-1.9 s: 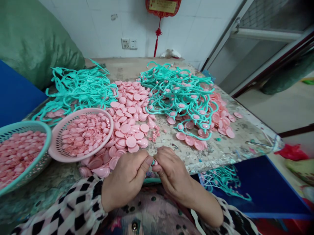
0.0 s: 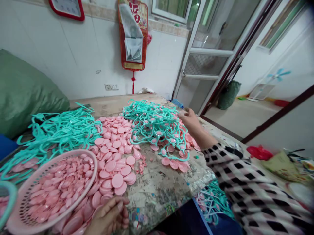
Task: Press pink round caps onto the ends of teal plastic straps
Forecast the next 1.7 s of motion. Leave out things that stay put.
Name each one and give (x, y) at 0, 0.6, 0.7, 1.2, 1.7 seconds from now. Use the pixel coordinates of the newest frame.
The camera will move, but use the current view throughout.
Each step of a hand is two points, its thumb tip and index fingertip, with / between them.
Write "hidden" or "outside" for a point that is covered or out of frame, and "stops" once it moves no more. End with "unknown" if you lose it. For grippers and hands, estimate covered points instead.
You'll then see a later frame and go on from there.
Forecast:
left hand: (124, 203)/(128, 204) (134, 220)/(136, 223) (133, 219)/(135, 221) stops
right hand: (176, 114)/(179, 110) (145, 166)/(142, 163) (142, 164)/(140, 158) (139, 167)/(135, 160) (148, 169)/(144, 166)

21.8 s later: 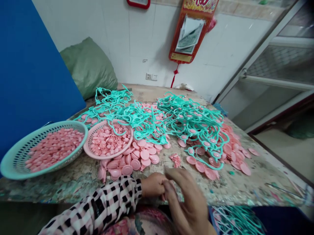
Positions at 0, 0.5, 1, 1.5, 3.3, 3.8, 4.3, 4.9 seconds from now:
teal plastic strap: hidden hidden hidden hidden (144, 124) (143, 128) (146, 128) (160, 126)
right hand: (165, 190)/(158, 177) (157, 144)/(154, 145) (152, 121)/(154, 124) (155, 121)/(155, 123) (148, 131)/(149, 129) (149, 131)/(151, 131) (149, 131)/(151, 129) (156, 128)/(154, 124)

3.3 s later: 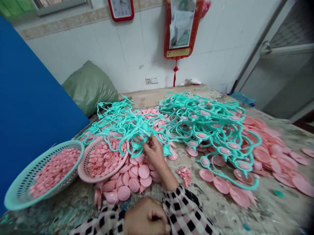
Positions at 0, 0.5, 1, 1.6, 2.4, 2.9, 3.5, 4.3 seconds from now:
teal plastic strap: (137, 136) (136, 140) (139, 140) (154, 137) (154, 137) (145, 136) (140, 137) (140, 138)
left hand: (169, 229)/outside (121, 140)/(124, 143) (137, 129)/(140, 128) (122, 123)/(124, 121) (127, 146)/(127, 142) (132, 154)/(137, 151) (139, 160)/(143, 155) (136, 162)/(137, 148)
right hand: (143, 143)/(144, 140) (143, 143)/(146, 143) (143, 143)/(146, 141) (148, 140)/(147, 134) (147, 140)/(148, 137) (147, 140)/(148, 135) (144, 144)/(145, 141) (147, 144)/(146, 135)

